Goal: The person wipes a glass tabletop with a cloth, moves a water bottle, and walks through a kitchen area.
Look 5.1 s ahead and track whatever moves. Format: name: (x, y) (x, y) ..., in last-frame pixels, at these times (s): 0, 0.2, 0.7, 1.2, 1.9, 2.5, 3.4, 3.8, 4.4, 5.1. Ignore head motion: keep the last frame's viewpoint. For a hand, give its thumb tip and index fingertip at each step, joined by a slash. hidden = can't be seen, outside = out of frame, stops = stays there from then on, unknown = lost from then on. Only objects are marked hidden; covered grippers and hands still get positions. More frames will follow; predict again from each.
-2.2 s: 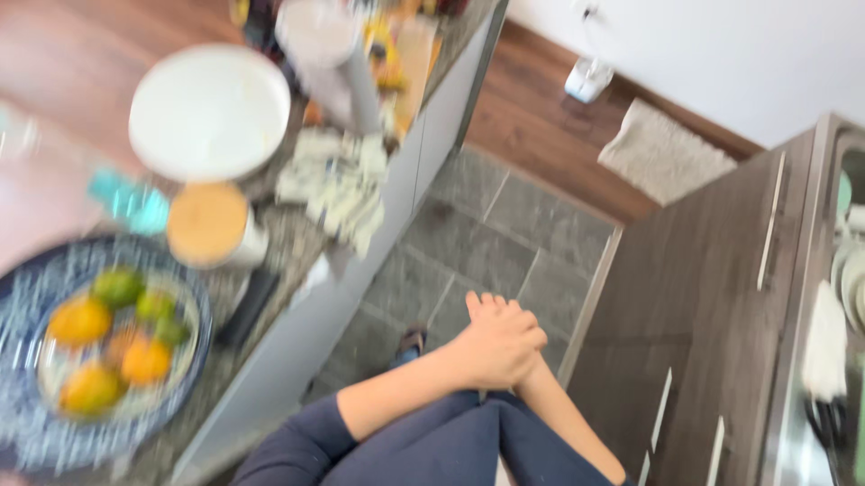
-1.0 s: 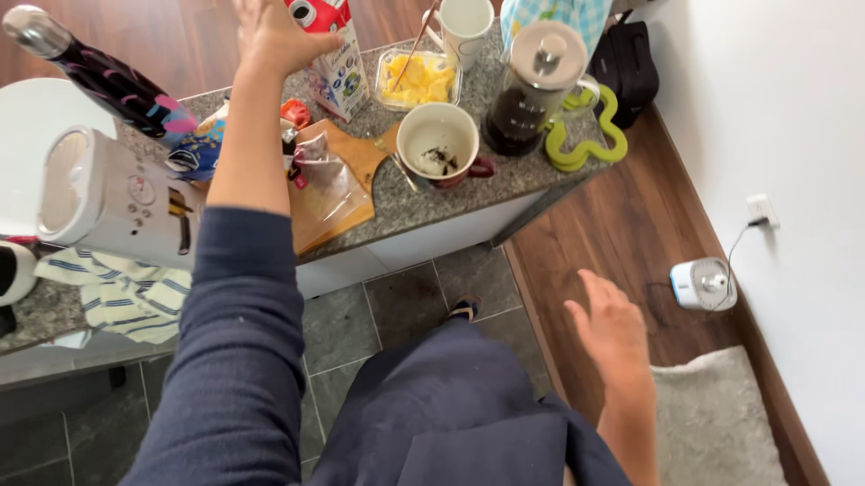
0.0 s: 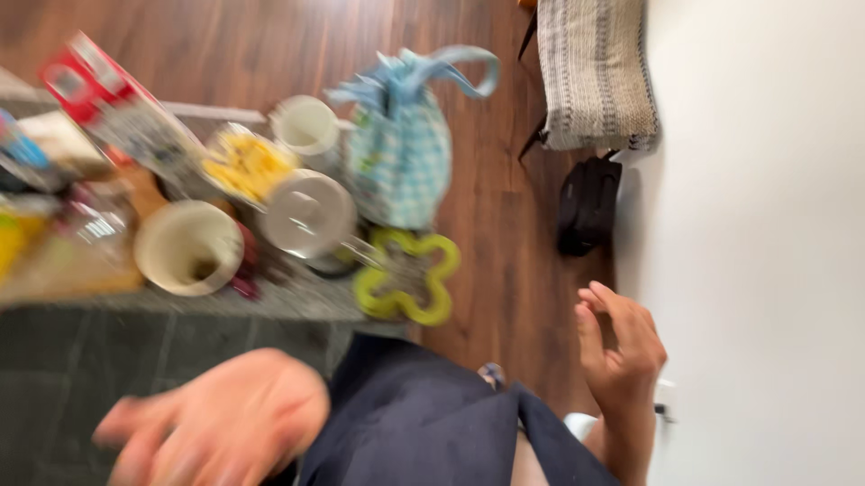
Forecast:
left hand: (379, 332)/(344, 267) (596, 340)/(617, 280) (669, 173)/(692, 138) (560, 64)/(551, 39) outside outside outside outside outside outside
right hand: (584, 304)/(596, 287) (672, 308)/(669, 285) (834, 120)/(763, 95) outside outside outside outside outside outside outside

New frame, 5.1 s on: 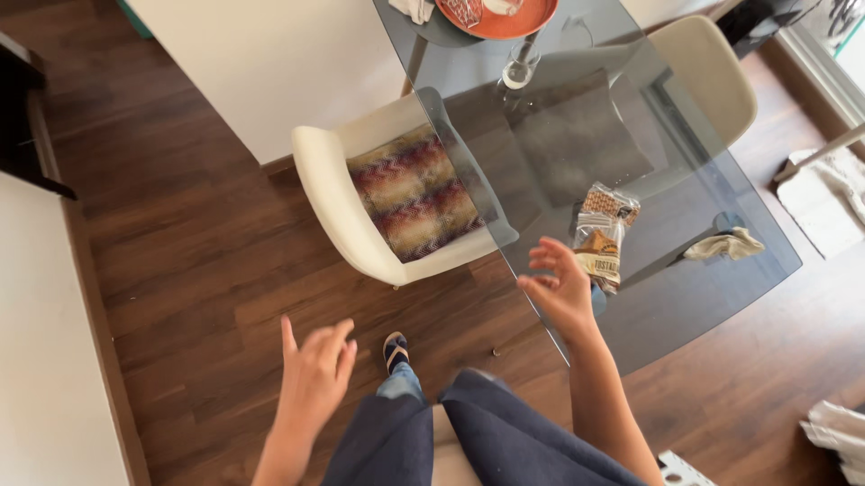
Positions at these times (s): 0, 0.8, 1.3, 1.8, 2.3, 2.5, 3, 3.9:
clear drinking glass: (519, 68) (519, 68) (521, 65) (525, 59) (505, 11) (500, 12) (496, 19) (493, 15)
left hand: (353, 341)/(351, 320) (369, 156)/(368, 143) (375, 146)/(372, 136) (377, 139)/(374, 130) (382, 144)/(380, 134) (390, 134)/(384, 115) (390, 140)/(384, 121) (378, 137)/(381, 141)
right hand: (518, 281)/(539, 239) (516, 98)/(552, 82) (501, 82)/(536, 66) (505, 76)/(536, 63) (487, 32)/(520, 8) (482, 32)/(516, 12) (478, 39)/(513, 23) (519, 92)/(544, 83)

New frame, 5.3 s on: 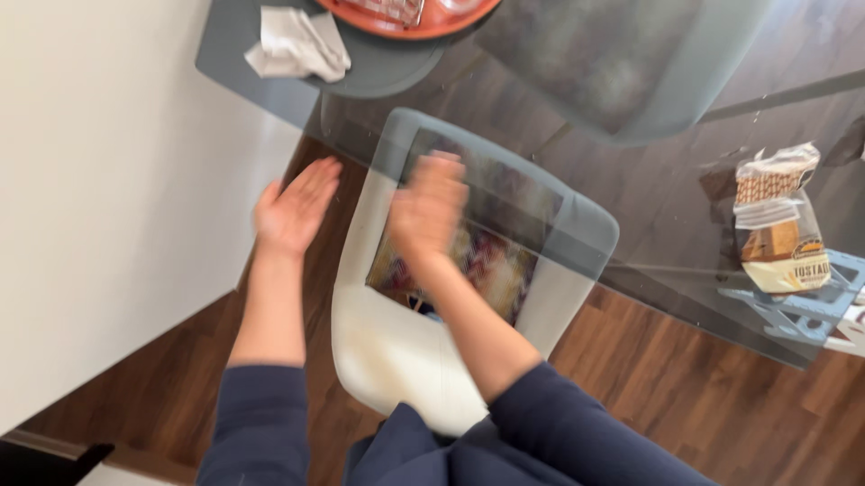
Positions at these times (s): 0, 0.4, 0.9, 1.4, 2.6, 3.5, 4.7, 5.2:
plastic bag of toast: (780, 220) (780, 220) (780, 220) (764, 215) outside (389, 74) (432, 135) (432, 135)
left hand: (277, 179)/(318, 162) (329, 365)/(278, 312) (405, 316)/(380, 272) (724, 337)/(713, 294) outside (384, 59)/(359, 59) (637, 236)/(640, 197) outside
right hand: (401, 197)/(431, 160) (300, 281)/(244, 315) (749, 271)/(785, 250) (794, 245)/(800, 247) outside (799, 260)/(795, 242) outside outside

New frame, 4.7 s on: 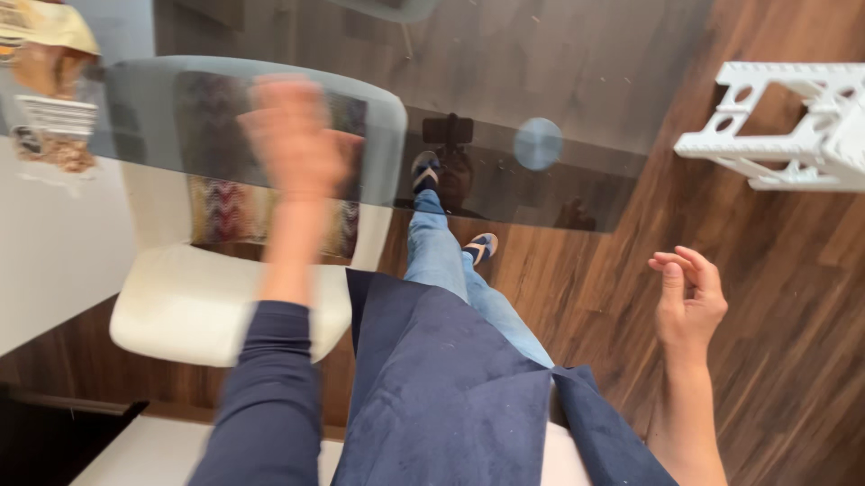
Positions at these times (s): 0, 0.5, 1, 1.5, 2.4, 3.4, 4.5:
cream wiping cloth: outside outside outside outside outside (754, 300) outside
left hand: (347, 134)/(308, 90) (670, 339)/(701, 286) outside (689, 246)/(732, 195) (717, 192)/(727, 170) (715, 298)/(725, 294) outside
right hand: (674, 267)/(679, 255) (745, 345)/(750, 335) (675, 261)/(683, 248) (728, 225)/(741, 215) (734, 256)/(749, 249) (757, 306)/(755, 310) (719, 257)/(734, 239)

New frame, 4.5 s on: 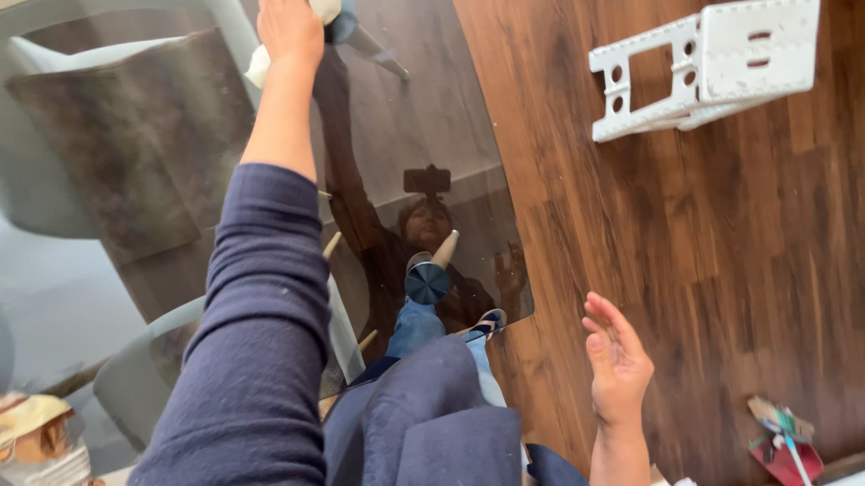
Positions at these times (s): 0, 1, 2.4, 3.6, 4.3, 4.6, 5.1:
cream wiping cloth: (286, 38) (384, 215) (656, 369) (375, 225) (366, 223) stops
left hand: (310, 3)/outside (415, 219)/(420, 195) (672, 385)/(670, 372) (405, 245)/(381, 227) (663, 192)/(639, 225) (630, 83)/(657, 23) outside
right hand: (591, 332)/(601, 301) (651, 394)/(678, 373) outside/(780, 465) (650, 264)/(628, 245) outside/(861, 141) (793, 72)/(790, 9) outside

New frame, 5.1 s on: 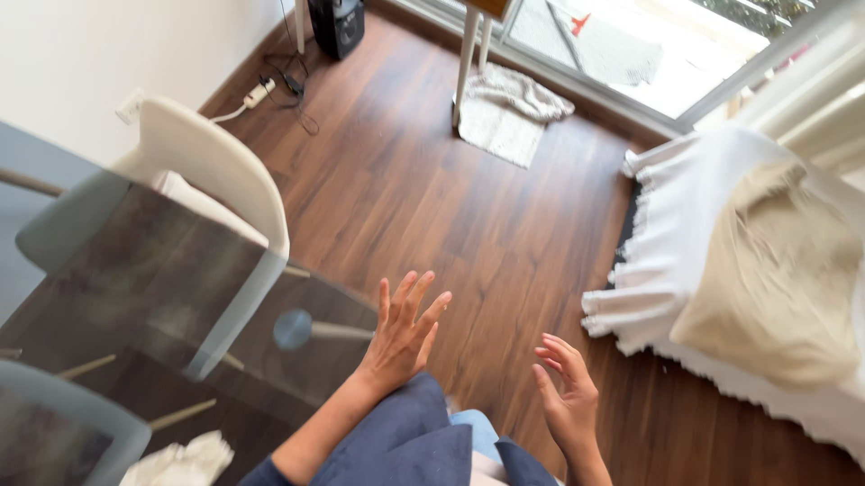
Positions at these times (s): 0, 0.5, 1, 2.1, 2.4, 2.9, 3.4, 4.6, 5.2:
left hand: (432, 327)/(447, 294) (447, 145)/(445, 110) (397, 20)/outside outside outside outside outside outside outside
right hand: (536, 367)/(544, 340) (581, 125)/(584, 112) outside outside outside outside outside outside outside

